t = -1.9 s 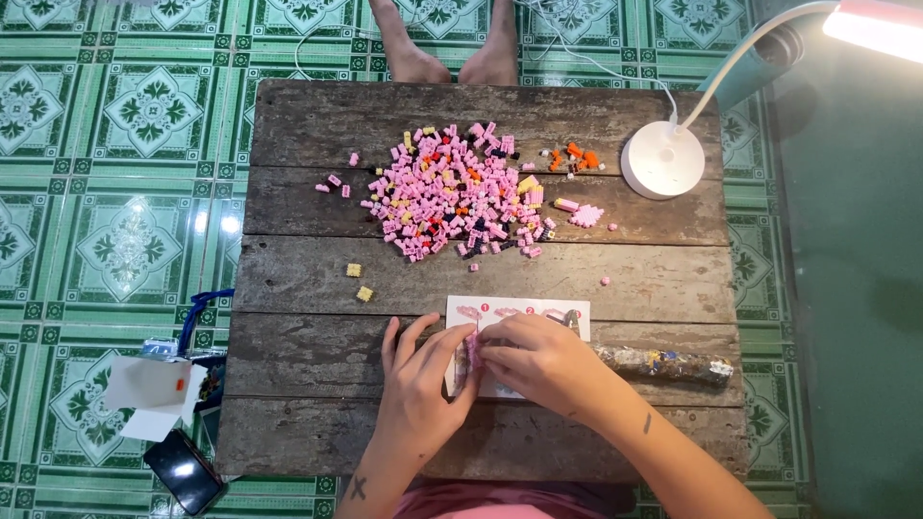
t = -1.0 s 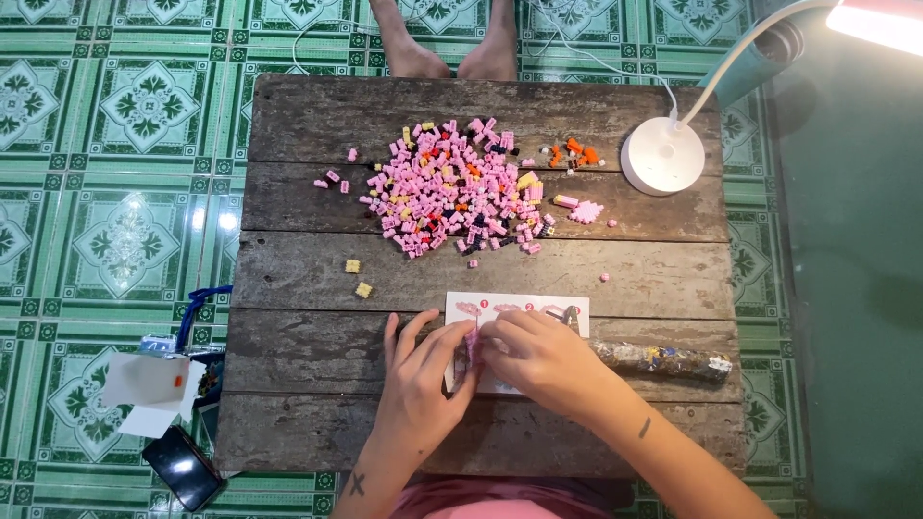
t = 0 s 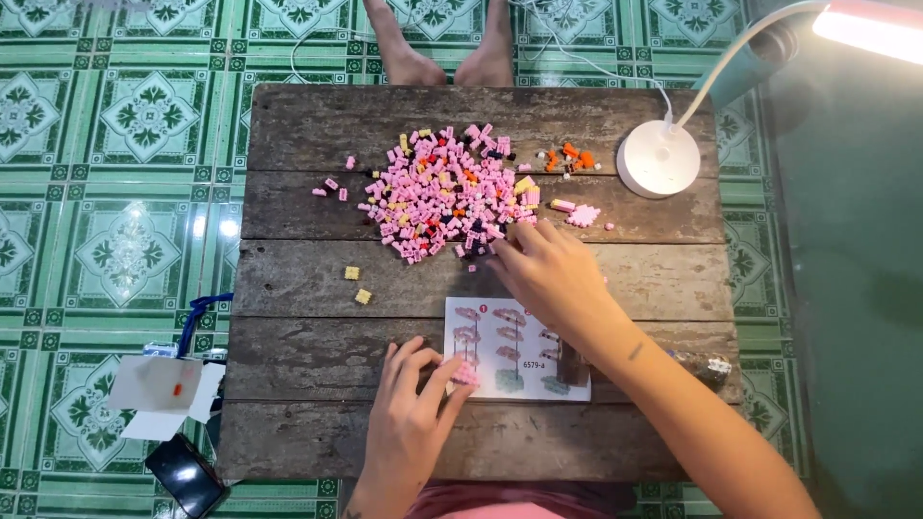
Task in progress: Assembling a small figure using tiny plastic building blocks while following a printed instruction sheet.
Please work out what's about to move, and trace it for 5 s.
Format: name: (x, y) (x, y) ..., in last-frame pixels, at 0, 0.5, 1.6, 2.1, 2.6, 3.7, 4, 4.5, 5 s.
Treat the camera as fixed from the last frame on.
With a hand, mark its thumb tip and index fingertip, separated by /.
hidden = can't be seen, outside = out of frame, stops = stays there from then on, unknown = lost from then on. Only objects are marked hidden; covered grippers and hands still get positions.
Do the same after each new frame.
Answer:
pink block assembly: (464, 373) (462, 382) (467, 404) (465, 404) (464, 405) (462, 404) (468, 406) (472, 384) (464, 377)
left hand: (466, 387)/(458, 364) (455, 400)/(460, 371) (455, 413)/(458, 401) (456, 411)/(457, 401) (455, 410)/(457, 400) (456, 412)/(460, 392) (461, 415)/(459, 401) (466, 396)/(470, 379) (461, 394)/(471, 387)
right hand: (490, 260)/(509, 256) (520, 333)/(505, 311) (496, 403)/(495, 403) (487, 404)/(483, 401) (485, 405)/(482, 403) (477, 413)/(481, 407) (456, 295)/(463, 294) (416, 267)/(420, 257) (499, 375)/(506, 373)

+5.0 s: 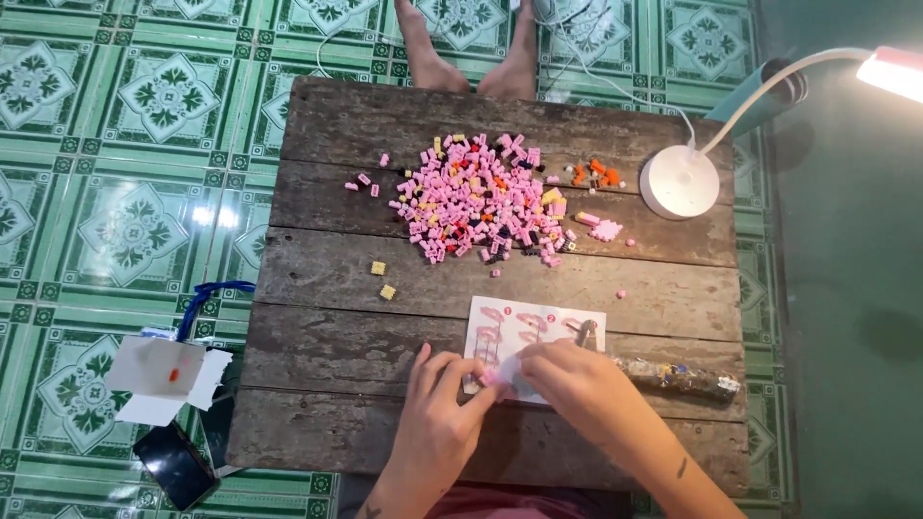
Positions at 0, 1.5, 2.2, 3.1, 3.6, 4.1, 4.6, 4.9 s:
left hand: (486, 395)/(496, 388) (493, 398)/(492, 383) (497, 396)/(492, 380) (492, 397)/(488, 373) (491, 395)/(489, 364) (491, 391)/(487, 360) stops
right hand: (525, 378)/(531, 377) (510, 366)/(509, 363) (510, 366)/(512, 359) (485, 255)/(496, 256) (476, 262)/(485, 261) (503, 342)/(500, 331) (512, 364)/(512, 362) (510, 365)/(508, 362)

